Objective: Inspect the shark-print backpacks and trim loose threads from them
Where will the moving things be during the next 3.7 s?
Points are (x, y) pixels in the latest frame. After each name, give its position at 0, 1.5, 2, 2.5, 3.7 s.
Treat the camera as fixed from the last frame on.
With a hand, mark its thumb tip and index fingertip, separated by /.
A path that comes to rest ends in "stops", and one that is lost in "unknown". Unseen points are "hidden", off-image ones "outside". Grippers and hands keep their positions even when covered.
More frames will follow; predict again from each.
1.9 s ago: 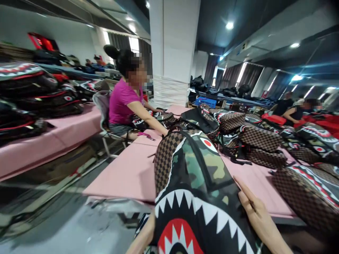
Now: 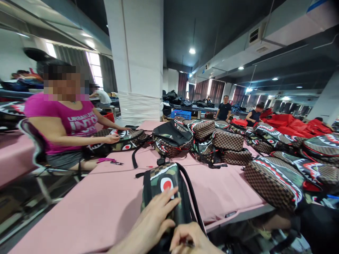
camo and checkered shark-print backpack: (167, 206) (176, 227) (177, 239) (178, 252) outside
right hand: outside/(174, 253) outside unknown

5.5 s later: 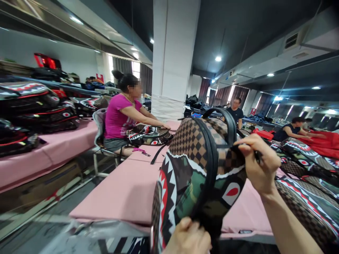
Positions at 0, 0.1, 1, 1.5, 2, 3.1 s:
camo and checkered shark-print backpack: (199, 180) (191, 179) (193, 171) (196, 172) (193, 174) (191, 173)
small dark thread snips: (258, 157) (226, 191) (222, 162) (220, 151) (213, 148) (206, 148)
left hand: (203, 236)/(197, 243) (194, 220)/(191, 227) (203, 149)/(203, 148) (203, 146)/(202, 148) (203, 147)/(201, 148) (200, 146)/(198, 147)
right hand: (238, 153)/(232, 155) (218, 174)/(212, 174) (216, 158)/(210, 154) (220, 153)/(221, 148) (211, 147)/(209, 147) (207, 147)/(206, 146)

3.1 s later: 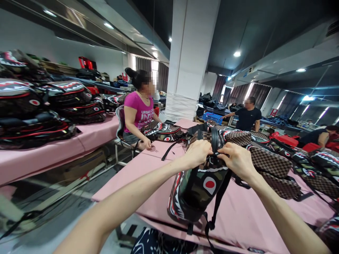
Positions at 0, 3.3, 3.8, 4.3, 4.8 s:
camo and checkered shark-print backpack: (199, 180) (198, 177) (198, 177) (202, 178) (217, 187)
small dark thread snips: (217, 154) hidden hidden (253, 213) (255, 199)

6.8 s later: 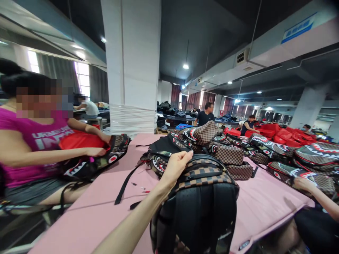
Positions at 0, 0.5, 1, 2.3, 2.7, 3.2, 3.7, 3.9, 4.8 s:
camo and checkered shark-print backpack: (195, 206) (194, 211) (205, 221) (219, 224) (207, 230) (195, 215) (193, 212) (193, 213) (196, 213)
small dark thread snips: hidden hidden (280, 242) (230, 224) (247, 193) (232, 180) (226, 169) (222, 170) (228, 179)
left hand: (195, 151)/(185, 163) (194, 150)/(185, 161) (202, 160)/(191, 172) unknown

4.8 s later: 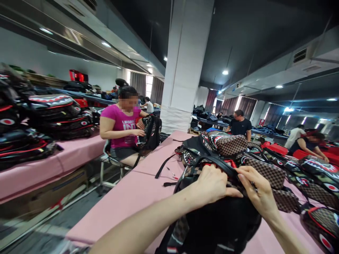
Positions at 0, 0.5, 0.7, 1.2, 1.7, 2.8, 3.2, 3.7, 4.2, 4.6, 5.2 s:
camo and checkered shark-print backpack: (215, 208) (215, 217) (211, 218) (211, 216) (214, 209) (219, 221) (219, 226) (225, 216) (221, 215) (223, 218) (220, 215)
small dark thread snips: (253, 186) (240, 159) (236, 157) (227, 164) (226, 158) (238, 163) (238, 167) (254, 171) (266, 211) (269, 208) (263, 205)
left hand: (243, 197)/(228, 171) (247, 216)/(233, 179) (245, 214)/(231, 181) (239, 216)/(222, 193) (197, 154)/(200, 154) (209, 158)/(208, 161) (237, 231)/(233, 216) (227, 190)/(227, 187) (225, 174)/(217, 184) (207, 168)/(210, 175) (220, 199)/(222, 201)
right hand: (240, 175)/(234, 170) (227, 164)/(223, 164) (226, 165)/(222, 165) (222, 164)/(215, 163) (218, 161)/(225, 166) (229, 171)/(233, 176) (229, 174)/(233, 180) (244, 168)/(241, 175) (249, 210)/(248, 217) (253, 211)/(242, 197) (248, 203)/(241, 192)

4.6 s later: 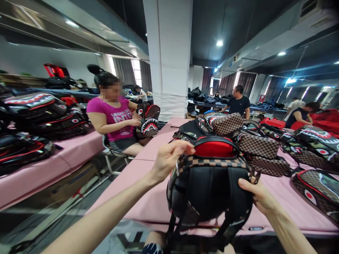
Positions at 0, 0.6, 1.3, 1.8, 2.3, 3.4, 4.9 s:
camo and checkered shark-print backpack: (211, 189) (208, 187) (210, 187) (203, 182) (205, 192) (208, 201) (195, 218)
small dark thread snips: (254, 176) (250, 174) (253, 176) (232, 177) (239, 188) (265, 210) (220, 218)
left hand: (188, 147)/(194, 153) (203, 174)/(209, 175) (209, 189)/(209, 188) (197, 160)/(203, 162) (193, 187)/(204, 188) (189, 206)/(190, 208) (182, 208)/(191, 215)
right hand: (238, 181)/(231, 170) (234, 174)/(230, 165) (235, 175)/(232, 168) (223, 179)/(230, 187) (230, 188)/(237, 198) (246, 206)/(251, 208) (212, 214)/(214, 214)

